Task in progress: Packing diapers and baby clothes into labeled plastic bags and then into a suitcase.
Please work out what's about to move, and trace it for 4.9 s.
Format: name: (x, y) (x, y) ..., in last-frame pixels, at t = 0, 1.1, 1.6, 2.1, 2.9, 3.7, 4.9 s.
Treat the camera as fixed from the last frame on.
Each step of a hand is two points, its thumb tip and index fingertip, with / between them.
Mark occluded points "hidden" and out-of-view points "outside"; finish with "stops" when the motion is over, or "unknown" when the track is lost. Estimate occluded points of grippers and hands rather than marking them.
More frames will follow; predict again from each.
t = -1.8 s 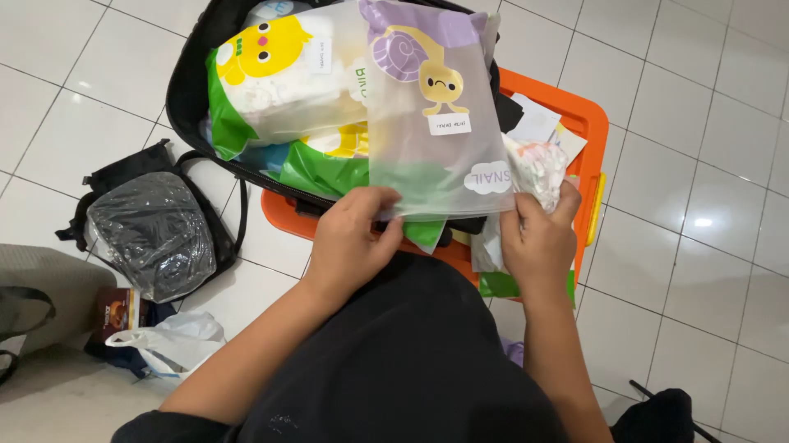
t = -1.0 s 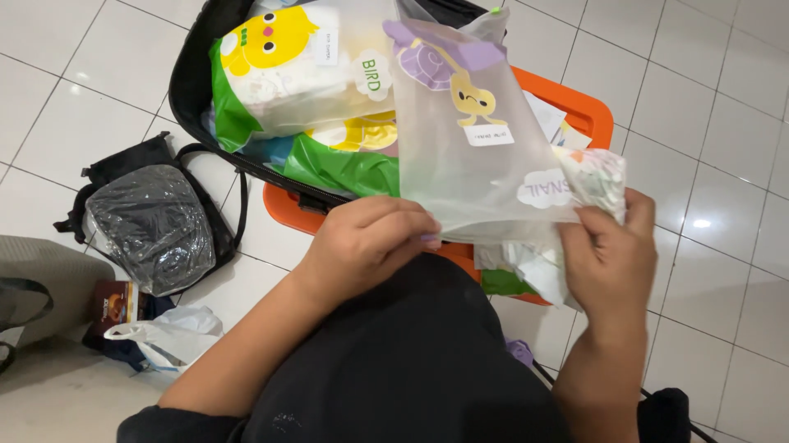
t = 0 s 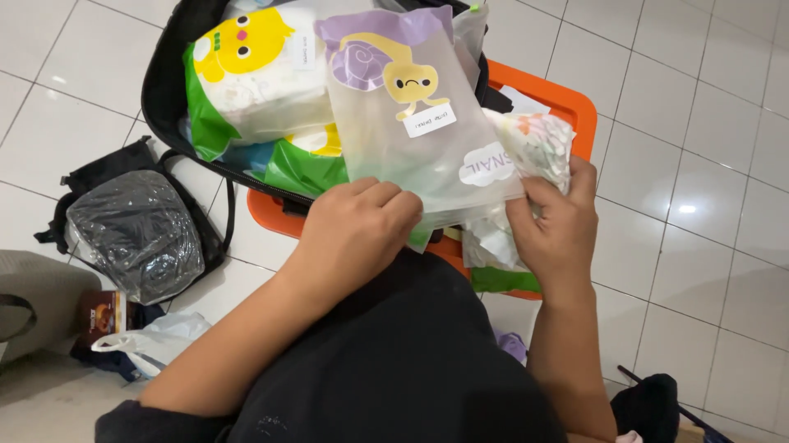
purple snail zip bag: (417, 117) (418, 101) (354, 88) (346, 90) (355, 87) (359, 84) (373, 84)
stack of white printed diapers: (533, 160) (431, 281) (443, 280) (510, 257) (442, 233) (462, 217) (426, 222)
left hand: (412, 219)/(400, 220) (406, 181)/(404, 168) (399, 203)/(398, 182) (383, 183)/(383, 174) (385, 203)/(404, 162) (418, 228)/(460, 175) (447, 184)/(462, 165)
right hand: (511, 194)/(516, 181) (466, 249)/(449, 232) (465, 244)/(430, 223) (528, 212)/(502, 182) (471, 209)/(455, 169) (482, 191)/(498, 162) (442, 237)/(456, 195)

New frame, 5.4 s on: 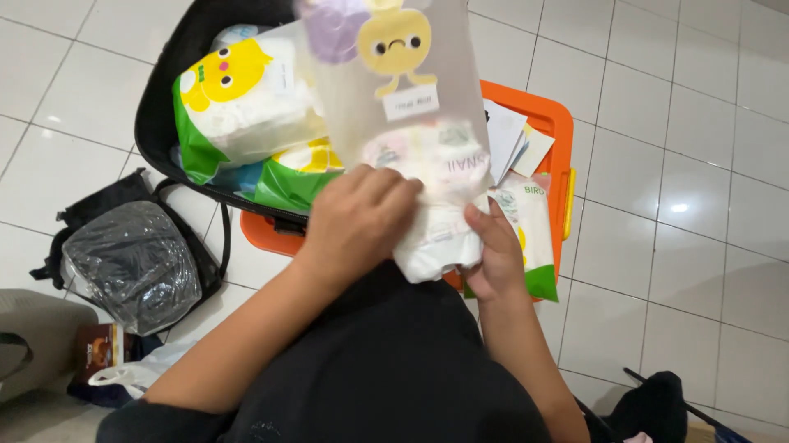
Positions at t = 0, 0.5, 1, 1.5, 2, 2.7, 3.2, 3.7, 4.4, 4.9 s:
purple snail zip bag: (397, 89) (365, 111) (356, 99) (405, 127) (422, 128) (469, 192) (406, 180) (339, 137) stops
green and yellow bird zip bag: (253, 101) (253, 101) (253, 101) (253, 101) (253, 101) (228, 89) (187, 104) (188, 137) (233, 142) (244, 151)
stack of white printed diapers: (432, 199) (440, 178) (429, 171) (440, 160) (436, 159) (466, 171) (395, 148) (308, 105) stops
thick stack of white printed diapers: (247, 105) (247, 105) (247, 105) (247, 105) (247, 105) (192, 87) (160, 91) (166, 119) (202, 129) (229, 124)
left hand: (410, 206)/(415, 188) (420, 231)/(431, 216) (382, 166)/(374, 136) (430, 259)/(433, 224) (439, 239)/(442, 230) (326, 149)/(334, 112) (180, 162)/(184, 159) (210, 201)/(204, 186) (179, 162)/(167, 98) (152, 74)/(144, 70)
right hand: (469, 210)/(464, 181) (462, 202)/(455, 179) (454, 204)/(461, 166) (462, 189)/(466, 164) (459, 207)/(451, 180) (479, 188)/(468, 164) (406, 215)/(417, 194) (289, 232)/(274, 205) (247, 180)/(244, 145) (439, 221)/(449, 212)

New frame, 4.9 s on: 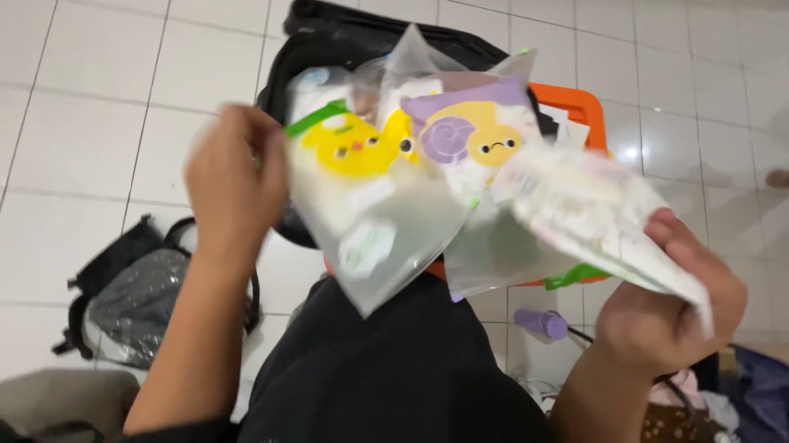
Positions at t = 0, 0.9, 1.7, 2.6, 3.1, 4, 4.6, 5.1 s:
purple snail zip bag: (493, 172) (490, 186) (495, 187) (485, 182) (462, 176) (463, 163) stops
green and yellow bird zip bag: (370, 197) (346, 205) (346, 205) (346, 205) (346, 205) (345, 196) (375, 201) (380, 205)
small bunch of white printed diapers: (598, 221) (644, 356) (505, 295) (511, 238) (483, 179) hidden hidden hidden
thick stack of white printed diapers: (351, 172) (331, 189) (331, 189) (331, 189) (331, 189) (331, 189) (347, 180) (357, 190)
left hand: (278, 134)/(271, 131) (495, 312)/(504, 286) (505, 306)/(519, 291) (506, 308)/(515, 296) (512, 295)/(510, 283) (377, 281)/(361, 271) (371, 254)/(359, 244) (345, 124)/(313, 120)
right hand: (654, 250)/(664, 241) (666, 365)/(654, 327) (534, 296)/(542, 258) (522, 257)/(508, 234) (514, 205)/(508, 184) (525, 310)/(510, 313) (359, 226)/(380, 172) (381, 224)/(403, 164)

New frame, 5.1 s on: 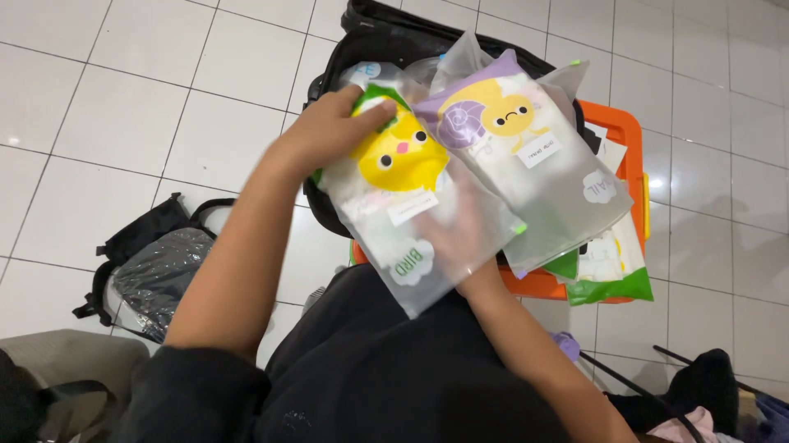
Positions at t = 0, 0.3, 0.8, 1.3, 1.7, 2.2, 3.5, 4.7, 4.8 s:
green and yellow bird zip bag: (413, 197) (408, 200) (409, 232) (528, 263) (663, 249) (701, 195) (631, 181) stops
thick stack of white printed diapers: (394, 178) (390, 201) (427, 273) (613, 347) (764, 326) (780, 265) outside (644, 222) (642, 231)
left hand: (390, 113)/(356, 108) (363, 115)/(362, 121) (336, 106)/(332, 114) (493, 122)/(481, 129) (637, 180)/(612, 134) (666, 229)/(646, 241) (628, 219)/(587, 182) (488, 172)/(485, 173) (493, 160)/(493, 156)
right hand: (416, 214)/(443, 157) (420, 235)/(455, 175) (442, 292)/(455, 229) (615, 374)/(603, 299) (732, 359)/(714, 297) (720, 285)/(719, 255) (776, 323)/(736, 281) (594, 227)/(625, 213) (586, 239)/(653, 201)

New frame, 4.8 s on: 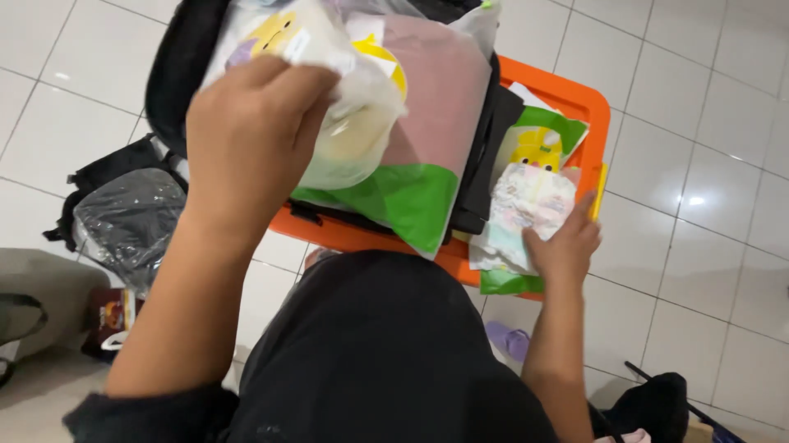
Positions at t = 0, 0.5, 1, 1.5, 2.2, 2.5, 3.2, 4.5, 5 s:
purple snail zip bag: (327, 80) (342, 111) (368, 123) (319, 118) (336, 128) (369, 146) (401, 171) (390, 186) (385, 149)
folded white printed diaper: hidden (535, 197) (587, 228) (498, 193) (448, 220) (451, 219) (451, 201) (399, 213) (419, 175)
left hand: (324, 93)/(321, 87) (326, 45)/(314, 38) (371, 71)/(358, 55) (433, 97)/(419, 87) (426, 140)/(408, 130) (444, 219)/(449, 198) (496, 249)/(490, 230) (431, 151)/(439, 131) (434, 118)/(441, 79)
right hand: (525, 230)/(601, 201) (524, 214)/(542, 171) (610, 234)/(635, 218) (516, 239)/(553, 193) (463, 254)/(467, 214) (447, 244)/(455, 203) (525, 248)/(467, 210) (444, 217)/(440, 199) (454, 156)/(455, 131)

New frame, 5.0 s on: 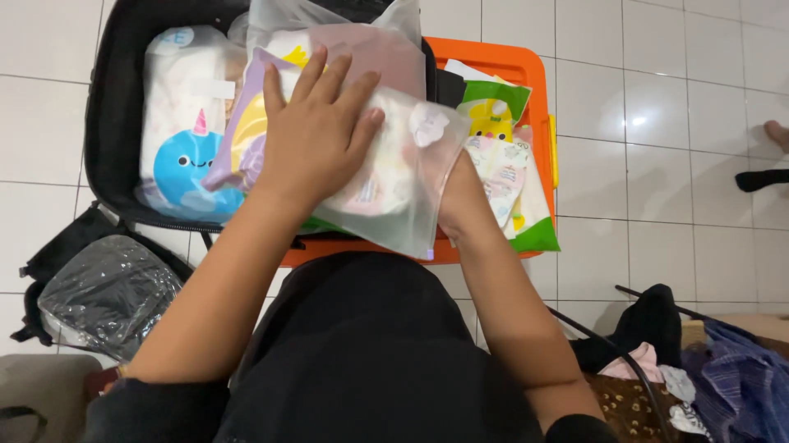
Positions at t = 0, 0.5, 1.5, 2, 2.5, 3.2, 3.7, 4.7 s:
purple snail zip bag: (339, 154) (351, 164) (380, 147) (388, 143) (398, 154) (385, 171) (372, 170) (362, 185)
folded white printed diaper: (376, 172) (388, 189) hidden hidden hidden hidden hidden hidden
folded white printed diaper: hidden hidden (497, 178) (570, 204) (487, 176) (478, 185) (432, 177) (361, 185)
left hand: (375, 114)/(371, 75) (391, 141)/(390, 99) (498, 218)/(463, 185) (456, 165)/(443, 171) (471, 176)/(458, 177) (474, 215)/(477, 201) (496, 225)/(492, 219) (485, 227)/(484, 217)
right hand: (404, 145)/(399, 121) (424, 185)/(416, 165) (498, 177)/(503, 130) (598, 197)/(577, 151) (509, 188)/(502, 161) (489, 209)/(462, 174) (476, 238)/(465, 214) (476, 233)/(453, 209)

